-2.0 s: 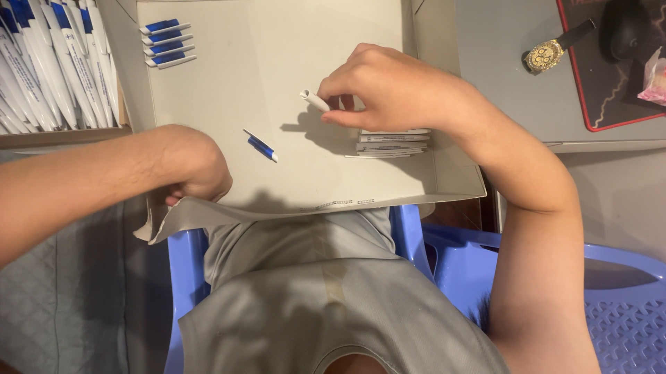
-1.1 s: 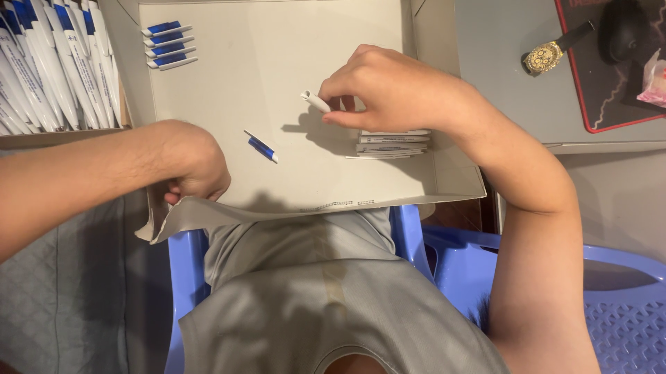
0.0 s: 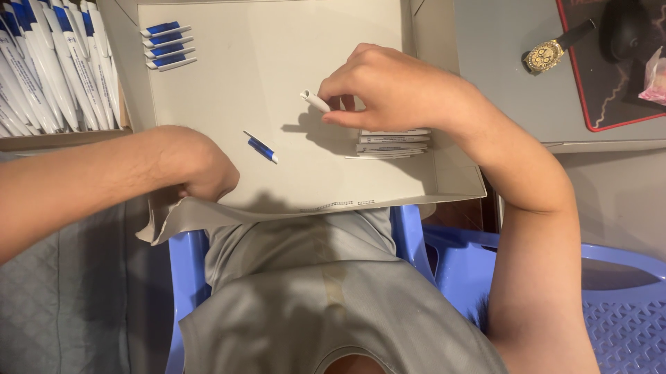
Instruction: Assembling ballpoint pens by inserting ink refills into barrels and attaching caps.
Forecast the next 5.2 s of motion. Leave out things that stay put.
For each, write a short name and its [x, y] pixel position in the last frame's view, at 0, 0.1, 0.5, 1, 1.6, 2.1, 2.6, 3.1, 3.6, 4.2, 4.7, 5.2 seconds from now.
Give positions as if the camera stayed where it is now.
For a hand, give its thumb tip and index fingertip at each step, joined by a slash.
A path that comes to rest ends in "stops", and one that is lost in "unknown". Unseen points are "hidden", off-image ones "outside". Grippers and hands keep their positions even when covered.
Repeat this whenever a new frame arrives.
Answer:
white pen barrel: [319, 103] [319, 104] [320, 104] [319, 104] [319, 103] [320, 103] [325, 111] [323, 113] [324, 113] [325, 99] [327, 96] [324, 88]
blue pen cap with white clip: [261, 148] [261, 148] [261, 148] [261, 148] [261, 148] [261, 148] [261, 148] [261, 148] [261, 148] [267, 154] [278, 119] [253, 66]
small cream plastic click piece: hidden hidden hidden hidden hidden hidden [307, 100] [311, 103] [312, 104] [303, 83] [295, 82] [296, 73]
left hand: [185, 185]/[192, 191] [187, 185]/[189, 193] [193, 195]/[188, 205] [200, 189]/[203, 199] [204, 200]/[201, 194] [259, 165]/[245, 167] [288, 87]/[285, 101] [297, 97]/[297, 108] [300, 100]/[295, 108] [254, 160]/[251, 142] [266, 126]/[275, 116] [253, 77]/[244, 63]
right hand: [325, 119]/[352, 114] [325, 119]/[352, 115] [325, 120]/[352, 116] [325, 120]/[352, 115] [326, 119]/[350, 115] [330, 119]/[343, 110] [332, 126]/[343, 120] [330, 129]/[335, 122] [331, 129]/[339, 120] [328, 116]/[345, 105] [334, 109]/[336, 101] [330, 100]/[327, 100]

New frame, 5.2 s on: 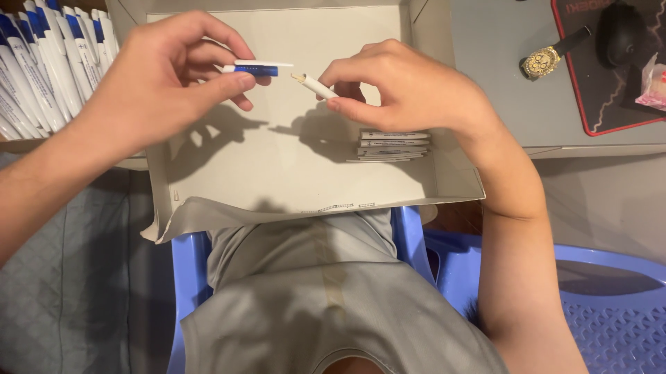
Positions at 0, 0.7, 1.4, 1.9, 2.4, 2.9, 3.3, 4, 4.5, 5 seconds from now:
white pen barrel: [324, 91] [328, 89] [328, 93] [333, 82] [328, 91] [332, 114] [337, 109] [333, 110] stops
blue pen cap with white clip: [255, 70] [258, 71] [272, 83] [279, 87] [259, 94] [274, 109] [268, 113] [264, 118] [265, 122] [270, 115]
left hand: [255, 80]/[246, 67] [254, 80]/[247, 64] [268, 93]/[262, 77] [280, 102]/[286, 78] [268, 100]/[274, 97] [281, 111]/[280, 123] [284, 112]/[286, 122] [286, 117]/[295, 120] [291, 126]/[300, 119] [286, 116]/[297, 120]
right hand: [329, 103]/[326, 103] [330, 98]/[324, 93] [328, 100]/[322, 96] [328, 87]/[320, 87] [337, 107]/[326, 94] [379, 121]/[363, 109] [379, 111]/[366, 109] [374, 111]/[360, 115] [372, 110]/[359, 123] [373, 111]/[359, 117]

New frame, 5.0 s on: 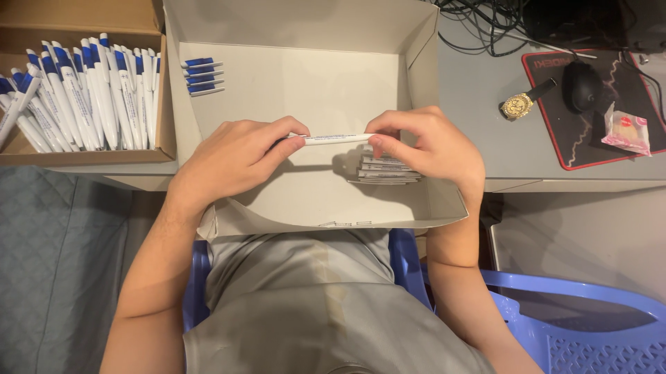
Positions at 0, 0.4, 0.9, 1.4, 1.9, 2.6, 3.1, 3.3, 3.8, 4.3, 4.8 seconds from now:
left hand: [298, 139]/[306, 144] [297, 146]/[301, 144] [295, 139]/[298, 144] [299, 149]/[303, 144] [295, 135]/[296, 146] [300, 151]/[299, 149] [298, 138]/[296, 152] [298, 135]/[295, 149] [302, 156]/[299, 155] [302, 144]/[297, 154] [300, 139]/[291, 159]
right hand: [373, 138]/[361, 142] [369, 131]/[360, 145] [370, 138]/[359, 136] [373, 134]/[360, 139] [371, 141]/[361, 138] [371, 137]/[363, 145] [369, 146]/[362, 144] [368, 152]/[364, 146] [369, 143]/[364, 152] stops

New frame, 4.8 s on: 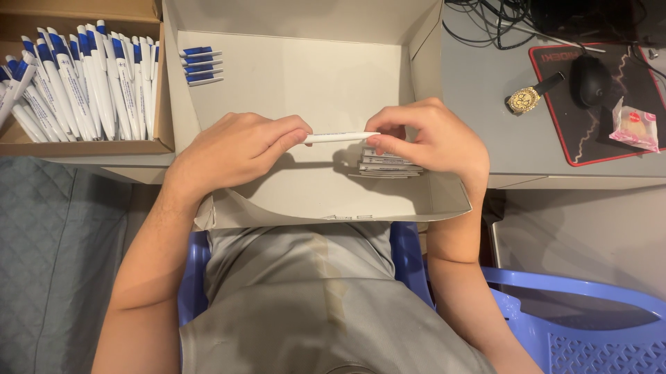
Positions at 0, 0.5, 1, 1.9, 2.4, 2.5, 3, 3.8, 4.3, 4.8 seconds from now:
left hand: [302, 130]/[293, 151] [306, 147]/[302, 151] [303, 133]/[298, 151] [307, 147]/[305, 147] [305, 135]/[300, 155] [306, 136]/[299, 157] [306, 154]/[306, 147] [306, 133]/[303, 147] [310, 152]/[310, 141] [308, 140]/[311, 151]
right hand: [372, 139]/[365, 140] [374, 132]/[364, 144] [373, 143]/[368, 141] [371, 133]/[370, 153] [373, 139]/[367, 142] [372, 140]/[364, 141] [372, 138]/[371, 156] [371, 142]/[366, 150] [375, 136]/[378, 158] [372, 149]/[370, 152]

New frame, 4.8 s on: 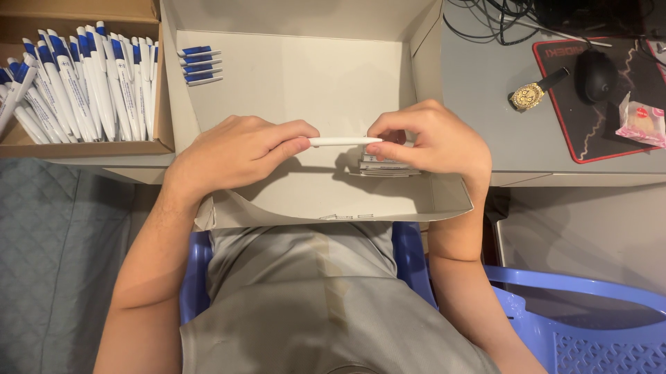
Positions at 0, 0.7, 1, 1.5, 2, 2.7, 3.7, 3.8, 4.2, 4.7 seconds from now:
white pen barrel: [341, 140] [336, 143] [339, 141] [338, 141] [338, 140] [339, 146] [108, 68] [71, 107] [63, 92] hidden
blue pen cap with white clip: [283, 143] [283, 145] [283, 145] [284, 144] [284, 141] [285, 146] [36, 13] [24, 17] hidden hidden
left hand: [307, 140]/[310, 151] [307, 150]/[309, 147] [310, 145]/[312, 152] [305, 153]/[318, 143] [305, 149]/[311, 144] [305, 155]/[309, 153] [59, 17]/[78, 31] [30, 4]/[61, 31] outside/[41, 29] [83, 4]/[43, 43]
right hand: [372, 148]/[369, 151] [373, 139]/[389, 164] [372, 141]/[381, 160] [373, 138]/[373, 153] [374, 136]/[379, 157] [373, 144]/[386, 163] [369, 155]/[383, 163] [369, 160]/[383, 166] [393, 184]/[410, 176] [398, 207]/[420, 188]

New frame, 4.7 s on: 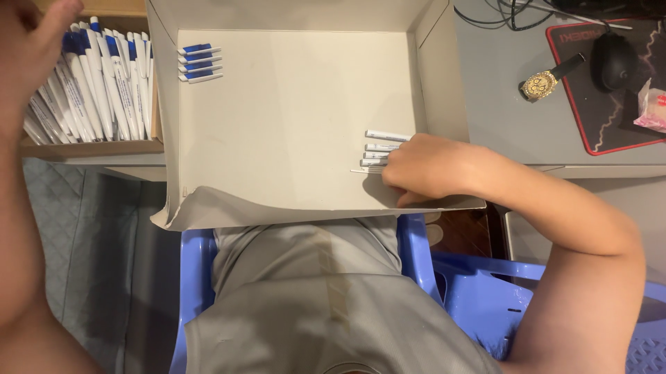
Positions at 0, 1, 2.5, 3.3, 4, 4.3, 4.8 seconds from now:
thin white ink refill: [377, 171] [378, 170] [365, 160] [366, 156] [380, 116] [380, 121] [377, 127]
left hand: outside/[39, 39] [256, 206]/[255, 199] [313, 188]/[332, 204] [323, 196]/[321, 203] [317, 145]/[325, 147] [320, 148]/[323, 151] [326, 148]/[332, 152]
right hand: [402, 202]/[425, 183] [392, 169]/[402, 162] [375, 169]/[384, 166] [375, 164]/[383, 162] [371, 125]/[366, 120] [369, 122]/[366, 118] [365, 130]/[361, 131]

